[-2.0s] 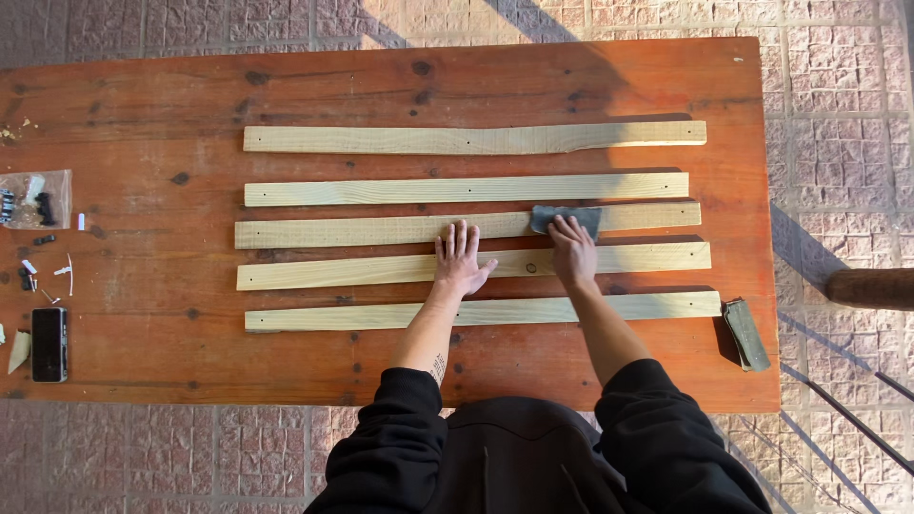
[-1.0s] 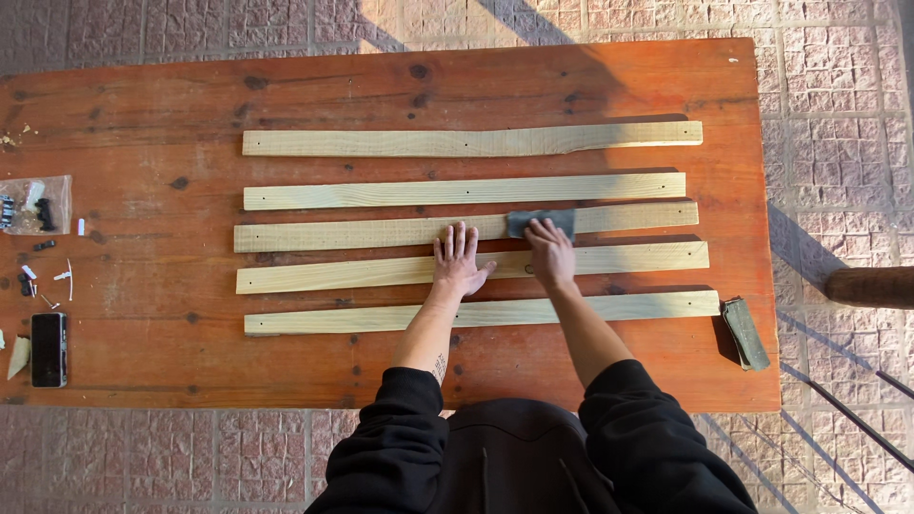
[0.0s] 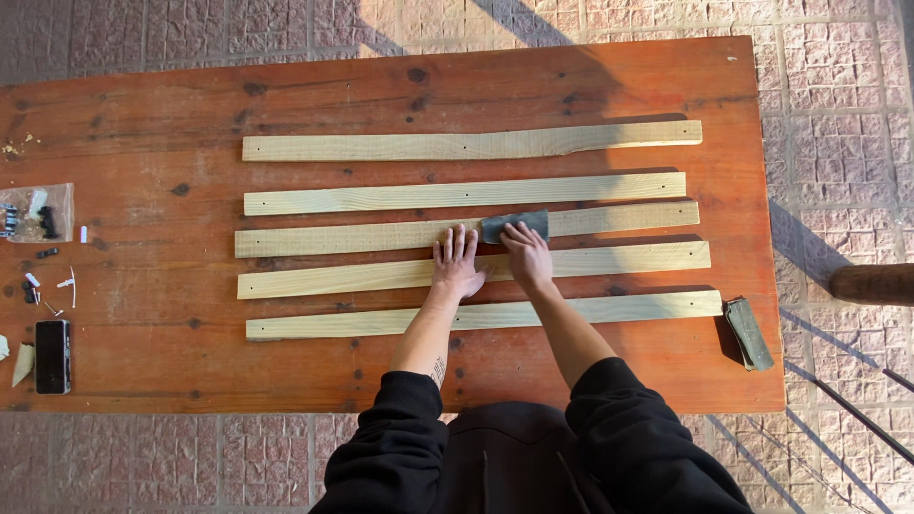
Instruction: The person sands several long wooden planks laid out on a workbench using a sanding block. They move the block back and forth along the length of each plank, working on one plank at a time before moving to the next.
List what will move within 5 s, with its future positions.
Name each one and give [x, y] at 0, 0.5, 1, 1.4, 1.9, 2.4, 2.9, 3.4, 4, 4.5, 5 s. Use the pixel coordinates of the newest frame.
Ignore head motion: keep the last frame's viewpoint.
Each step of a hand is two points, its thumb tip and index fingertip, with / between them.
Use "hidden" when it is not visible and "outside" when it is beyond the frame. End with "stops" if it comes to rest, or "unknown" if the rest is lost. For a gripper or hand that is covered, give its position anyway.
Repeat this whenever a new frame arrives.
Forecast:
dark grey sandpaper sheet: [514, 227] [583, 223] [513, 227] [584, 221] [513, 228] [573, 222] [530, 227] [546, 224] [581, 222] [511, 229] [577, 225]
right hand: [510, 247]/[499, 234] [575, 240]/[565, 227] [512, 248]/[499, 236] [575, 239]/[566, 223] [512, 248]/[500, 237] [564, 239]/[556, 224] [524, 246]/[514, 234] [538, 240]/[529, 228] [573, 240]/[566, 227] [508, 248]/[498, 238] [569, 241]/[560, 229]

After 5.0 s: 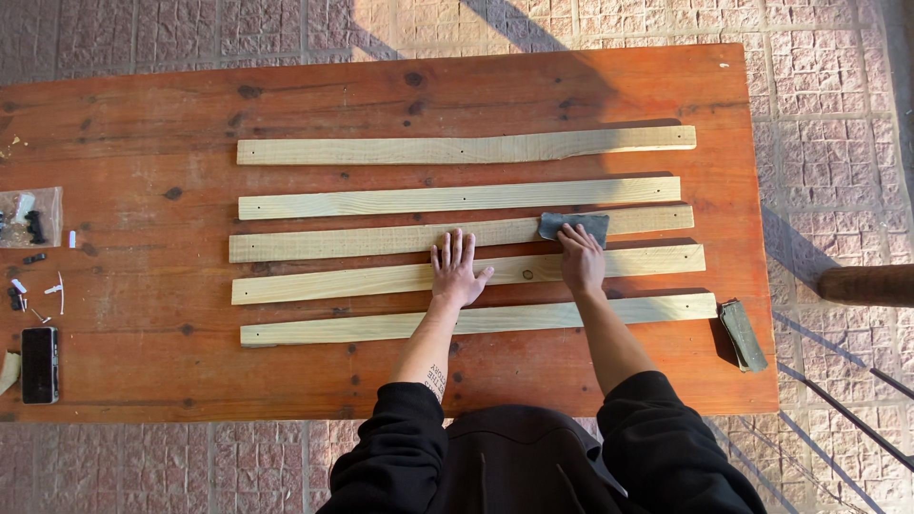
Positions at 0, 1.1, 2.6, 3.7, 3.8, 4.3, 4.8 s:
dark grey sandpaper sheet: [574, 228] [521, 233] [622, 234] [638, 221] [622, 222] [653, 220] [609, 225]
left hand: [493, 269]/[472, 236] [493, 269]/[472, 235] [572, 269]/[552, 232] [585, 258]/[560, 228] stops
right hand: [566, 245]/[557, 232] [517, 251]/[506, 240] [622, 247]/[613, 239] [608, 243]/[623, 217] [596, 246]/[609, 220] [625, 242]/[639, 215] [584, 250]/[596, 223]

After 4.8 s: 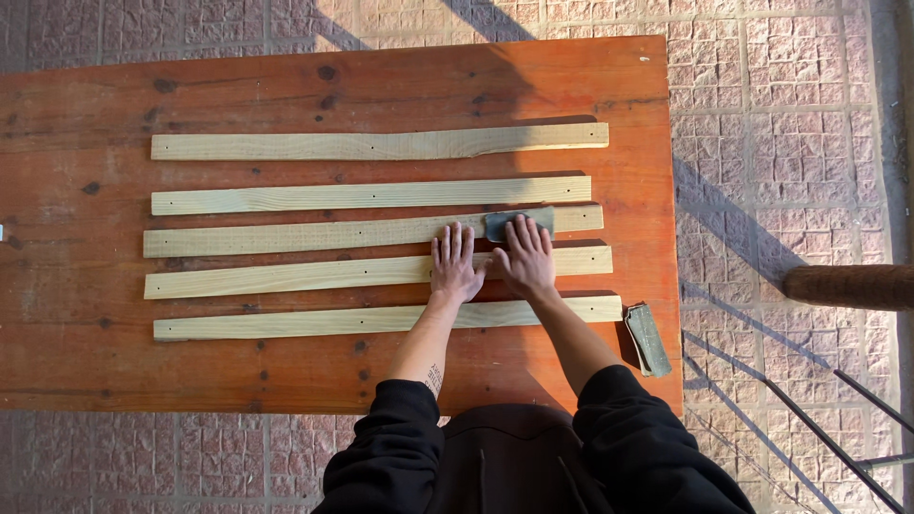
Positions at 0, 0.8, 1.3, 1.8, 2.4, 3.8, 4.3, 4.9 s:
dark grey sandpaper sheet: [518, 224] [544, 222] [554, 223] [514, 225] [569, 219] [537, 223] [532, 223] [571, 217]
right hand: [493, 249]/[506, 222] [517, 244]/[531, 218] [533, 242]/[541, 218] [490, 249]/[501, 223] [542, 241]/[555, 216] [518, 248]/[526, 221] [504, 245]/[520, 219] [546, 239]/[559, 215]

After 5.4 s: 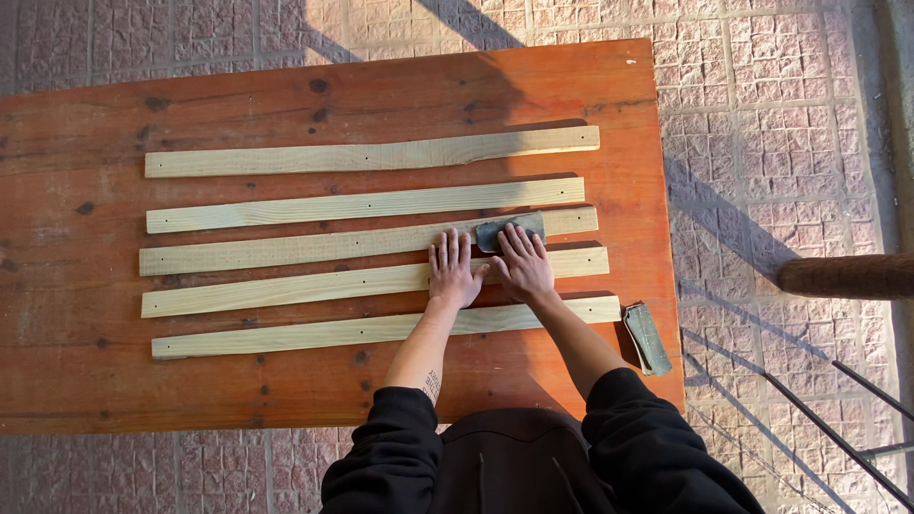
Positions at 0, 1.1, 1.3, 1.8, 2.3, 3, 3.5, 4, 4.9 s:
dark grey sandpaper sheet: [510, 231] [526, 227] [557, 221] [510, 231] [549, 220] [541, 238] [540, 264] [511, 276] [397, 294]
right hand: [489, 258]/[497, 231] [507, 252]/[513, 226] [534, 241]/[545, 218] [492, 257]/[498, 231] [527, 241]/[536, 217] [537, 256]/[525, 246] [533, 284]/[522, 273] [506, 295]/[494, 286] [392, 310]/[381, 299]

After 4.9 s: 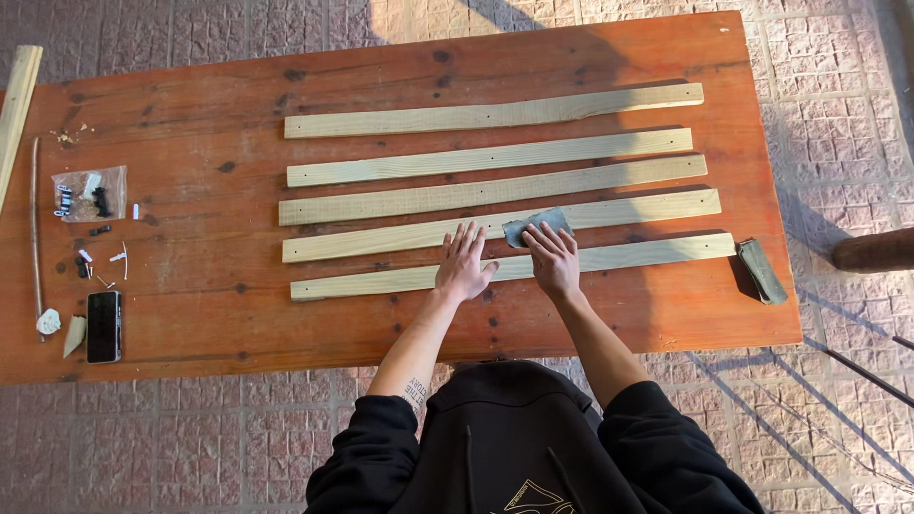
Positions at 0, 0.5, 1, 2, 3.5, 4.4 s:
dark grey sandpaper sheet: [537, 228] [505, 232] [405, 243] [354, 239] stops
left hand: [499, 266]/[484, 230] [469, 273]/[452, 236] [353, 276]/[341, 242] [317, 285]/[305, 252] stops
right hand: [530, 245]/[522, 233] [501, 250]/[491, 239] [402, 259]/[393, 248] [347, 253]/[340, 240] [323, 261]/[334, 238] [327, 263]/[337, 241]

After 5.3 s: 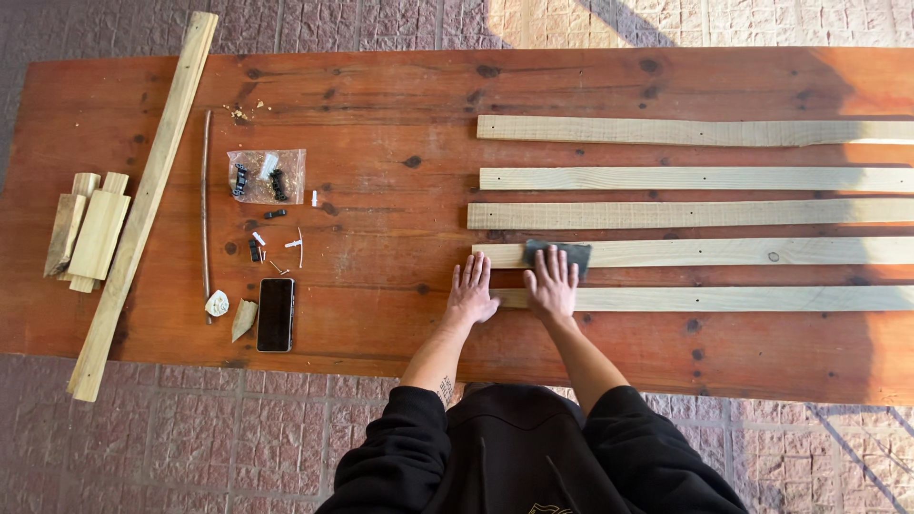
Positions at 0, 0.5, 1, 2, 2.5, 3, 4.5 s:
dark grey sandpaper sheet: [557, 258] [552, 256] [533, 256] [523, 257] [582, 256] [527, 258] [553, 256]
right hand: [526, 272]/[537, 250] [529, 277]/[533, 254] [505, 273]/[513, 252] [496, 275]/[502, 254] [554, 271]/[562, 250] [505, 279]/[509, 258] [524, 274]/[532, 252]

